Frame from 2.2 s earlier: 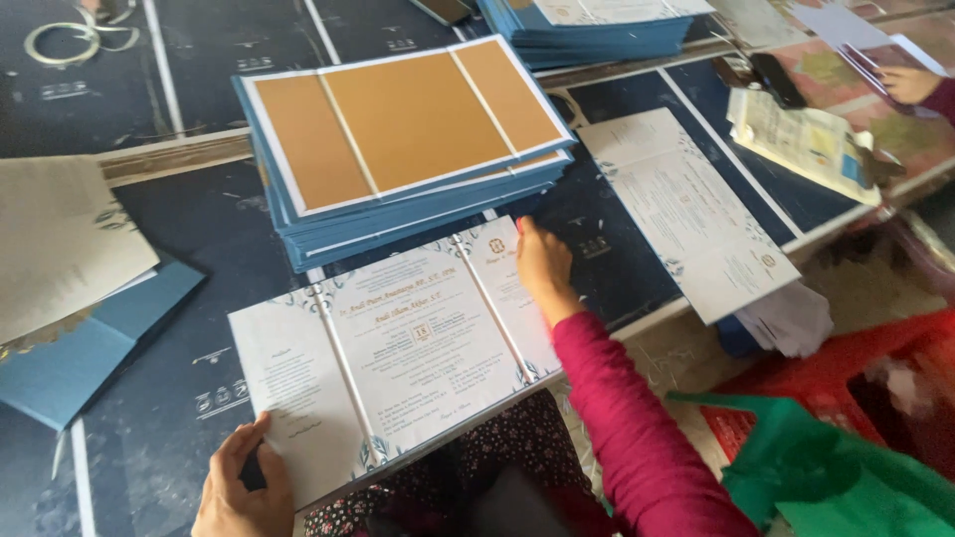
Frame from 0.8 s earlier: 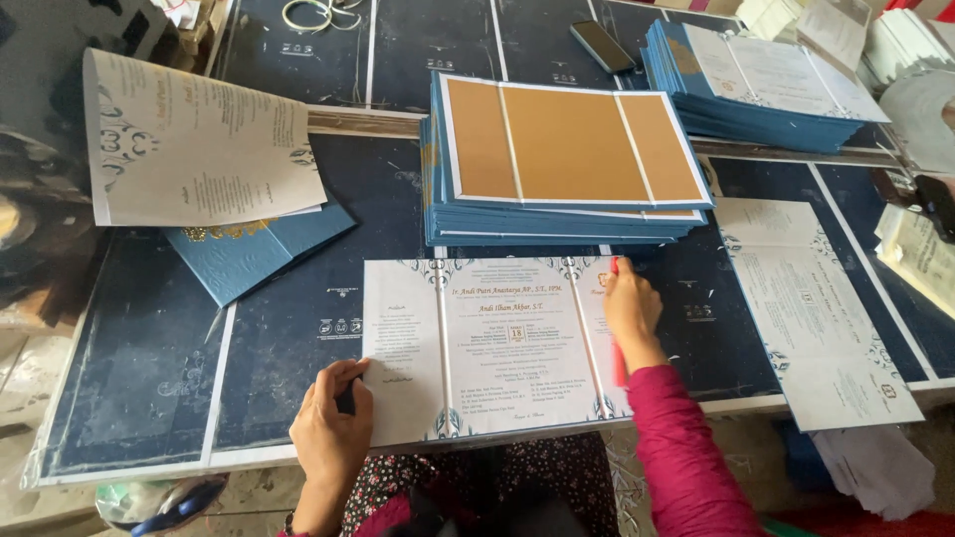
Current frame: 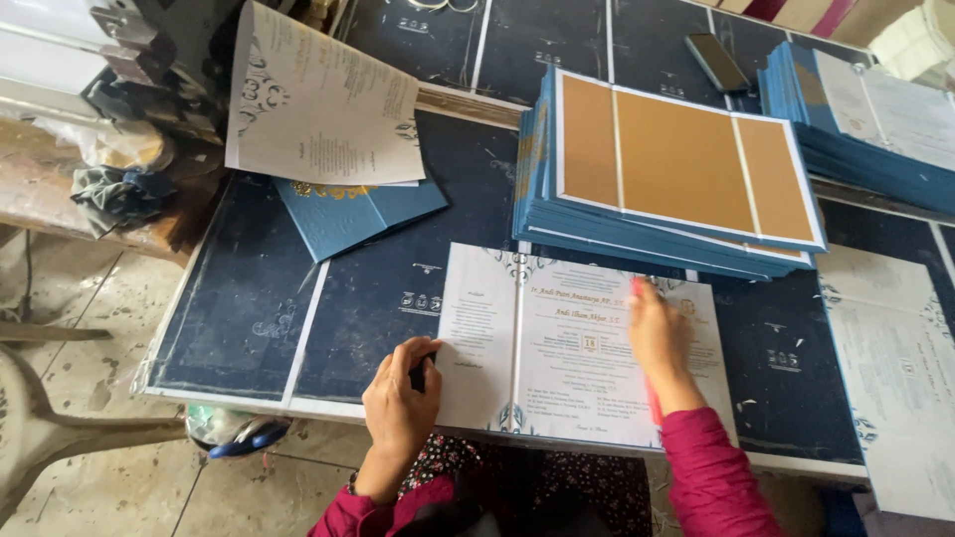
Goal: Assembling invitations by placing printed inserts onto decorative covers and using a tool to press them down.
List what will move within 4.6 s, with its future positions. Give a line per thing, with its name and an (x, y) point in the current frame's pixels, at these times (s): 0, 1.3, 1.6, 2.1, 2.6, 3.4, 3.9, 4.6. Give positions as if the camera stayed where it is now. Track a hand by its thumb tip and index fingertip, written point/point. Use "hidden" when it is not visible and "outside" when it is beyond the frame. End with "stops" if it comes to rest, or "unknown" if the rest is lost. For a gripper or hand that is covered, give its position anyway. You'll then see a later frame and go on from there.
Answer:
red pen-shaped pressing tool: (646, 358) (700, 529) (693, 530) (680, 531) (743, 520) (769, 369) (793, 488) outside
blue invitation cover with attached insert: (582, 352) (574, 345) (574, 343) (574, 347) (577, 346) (560, 354) (539, 353) (821, 502)
left hand: (424, 364)/(430, 344) (505, 306)/(486, 258) (503, 306)/(486, 252) (544, 360)/(520, 287) (519, 365)/(499, 304) (485, 344)/(456, 287) (483, 343)/(439, 286) (479, 324)/(476, 301)
right hand: (638, 299)/(634, 283) (703, 462)/(706, 446) (457, 447)/(452, 402) (689, 460)/(700, 431) (748, 454)/(766, 429) (729, 332)/(720, 313) (750, 458)/(734, 420) outside

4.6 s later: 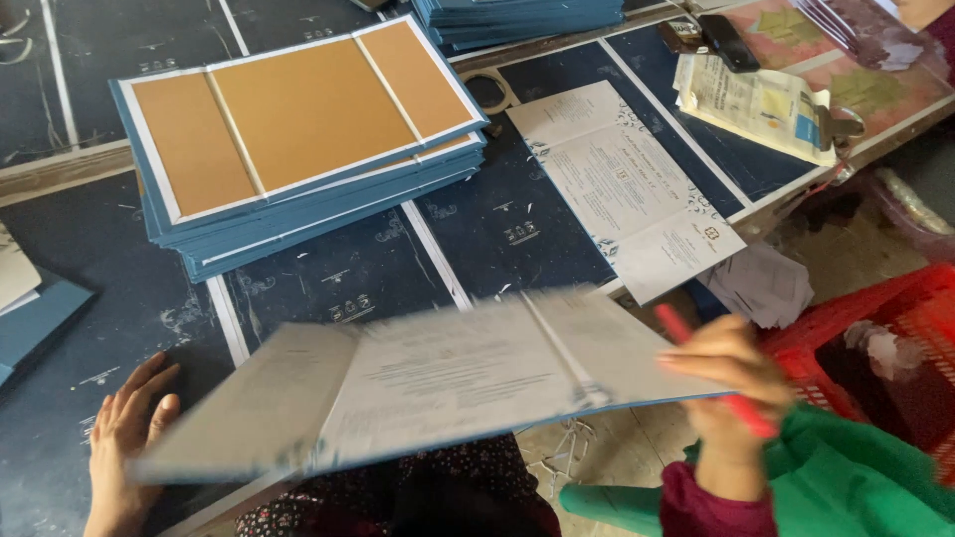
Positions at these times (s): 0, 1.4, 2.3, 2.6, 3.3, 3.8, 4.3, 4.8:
red pen-shaped pressing tool: (713, 370) (724, 344) (604, 434) (587, 433) (577, 391) (544, 367) (541, 333) (539, 314)
blue invitation cover with attached insert: (448, 388) (623, 188) stops
blue trifold cover with brown lining: (301, 116) (301, 116) (301, 83) (306, 25) (329, 346) (339, 341) (342, 336) (360, 427)
left hand: (170, 399)/(175, 370) (258, 224)/(259, 219) (232, 138)/(241, 112) (166, 14)/(175, 11) (269, 480)/(290, 448) (225, 477)/(153, 462) (174, 443)/(162, 413) (164, 443)/(140, 423)
right hand: (693, 399)/(664, 364) (759, 244)/(720, 280) (594, 391)/(579, 423) (571, 404)/(563, 427) (563, 345)/(550, 358) (508, 332)/(525, 341) (500, 318)/(503, 307) (496, 312)/(499, 316)

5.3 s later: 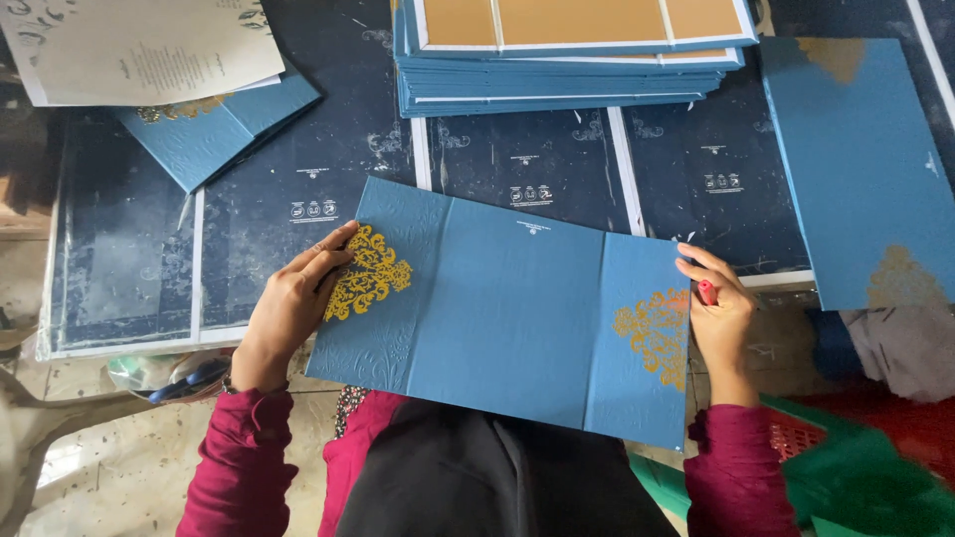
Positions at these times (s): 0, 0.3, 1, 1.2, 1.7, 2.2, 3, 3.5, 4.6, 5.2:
red pen-shaped pressing tool: (707, 294) (706, 293) (726, 294) (694, 305) (701, 236) (636, 173) (684, 340) (665, 341) (495, 173) (532, 221)
blue trifold cover with brown lining: (510, 313) (507, 314) (503, 208) (491, 237) (489, 225) (486, 228) (488, 220) (490, 220) (478, 226) (494, 231)
left hand: (341, 270)/(356, 257) (343, 267)/(355, 256) (305, 238)/(286, 258) (329, 245)/(323, 256) (445, 250)/(427, 207) (491, 337)/(463, 219) (491, 320)/(463, 209) (446, 335)/(426, 226) (427, 341)/(420, 267) (269, 144)/(260, 113)
right hand: (682, 270)/(673, 266) (684, 270)/(672, 267) (691, 267)/(698, 266) (653, 272)/(663, 274) (642, 197)/(650, 199) (575, 137)/(584, 140) (600, 309)/(622, 322) (586, 301)/(604, 310) (431, 151)/(442, 155) (514, 232)/(524, 232)

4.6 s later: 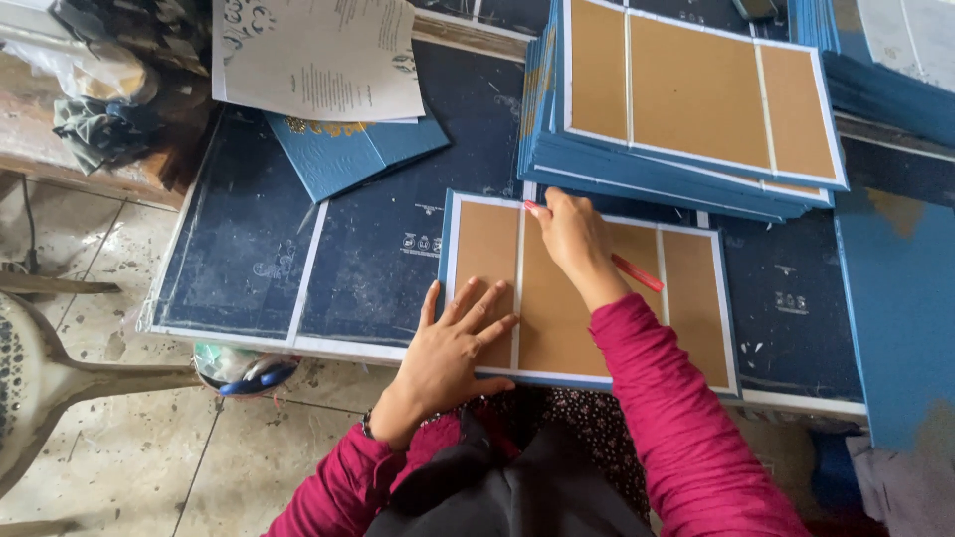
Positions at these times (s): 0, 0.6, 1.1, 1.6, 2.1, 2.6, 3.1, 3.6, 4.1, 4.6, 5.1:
red pen-shaped pressing tool: (595, 246) (619, 298) (705, 395) (682, 383) (587, 388) (554, 450) (697, 422) (812, 401) (782, 414) (779, 410) (770, 409)
blue trifold cover with brown lining: (588, 295) (608, 305) (608, 305) (608, 305) (608, 305) (608, 305) (608, 305) (608, 305) (608, 305) (608, 305) hidden
white printed insert sheet: (316, 57) (316, 57) (321, 50) (417, 99) (663, 228) (653, 303) (711, 409) (632, 279) (621, 283) (617, 286) (579, 290)
left hand: (509, 391)/(516, 319) (408, 176)/(411, 148) (324, 16)/outside unknown
right hand: (540, 213)/(549, 218) (601, 304)/(608, 305) (712, 341)/(702, 355) (673, 332)/(659, 334) (580, 330)/(573, 328) (591, 330)/(597, 344) (667, 349)/(671, 350) (769, 369)/(777, 368) (748, 381)/(759, 383) (746, 377)/(753, 377) (734, 382)/(741, 380)

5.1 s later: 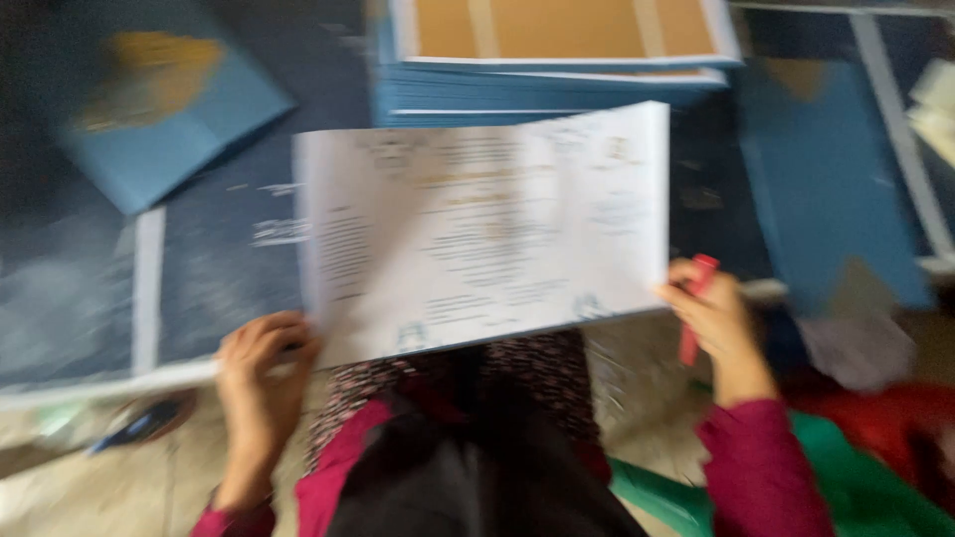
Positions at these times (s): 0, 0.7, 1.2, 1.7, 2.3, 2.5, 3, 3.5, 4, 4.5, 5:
red pen-shaped pressing tool: (695, 309) (692, 305) (692, 308) (682, 313) (684, 311) (682, 309) (676, 305) (676, 319) (676, 306) (699, 401) (603, 392)
white printed insert sheet: (485, 236) (457, 239) (451, 236) (460, 254) (468, 251) (477, 252) (474, 238) (477, 245) (477, 256) stops
left hand: (317, 341)/(311, 344) (311, 337)/(303, 342) (307, 338)/(297, 345) (317, 341)/(296, 317) (593, 291)/(591, 216) (597, 320)/(622, 252) (453, 289)/(416, 213) (524, 269)/(512, 206) (529, 337)/(510, 255) (533, 346)/(523, 263) (569, 333)/(552, 256)
right hand: (658, 291)/(665, 287) (649, 291)/(660, 291) (649, 293)/(661, 295) (653, 301)/(654, 293) (647, 303)/(656, 285) (647, 303)/(659, 282) (645, 301)/(654, 281) (645, 290)/(651, 287) (645, 268)/(649, 268) (691, 338)/(687, 322) (579, 330)/(580, 304)

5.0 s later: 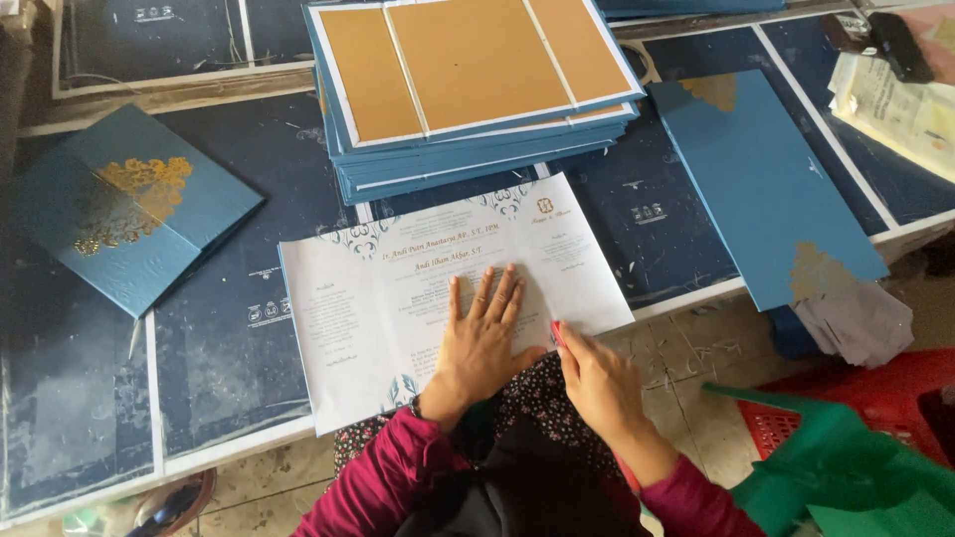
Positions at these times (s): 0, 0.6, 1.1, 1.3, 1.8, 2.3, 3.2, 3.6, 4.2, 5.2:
red pen-shaped pressing tool: (592, 403) (564, 329) (588, 388) (586, 373) (563, 332) (537, 282) (609, 320) (494, 379) (483, 414) (426, 399)
white printed insert sheet: (455, 300) (458, 293) (465, 289) (464, 291) (464, 295) (460, 297) (453, 295) (475, 290) (459, 289) (452, 289)
left hand: (549, 352)/(522, 284) (547, 350)/(521, 280) (394, 329)/(370, 295) (338, 357)/(289, 322) (314, 353)/(306, 352) (308, 351)/(307, 360) (308, 351)/(307, 357) (313, 345)/(311, 345) (309, 349)/(300, 358) (318, 350)/(309, 360)
right hand: (560, 347)/(558, 323) (538, 283)/(532, 265) (571, 365)/(569, 335) (560, 324)/(551, 301) (541, 280)/(534, 261) (521, 232)/(512, 216) (597, 270)/(593, 247) (468, 319)/(456, 293) (467, 354)/(461, 336) (392, 339)/(391, 319)

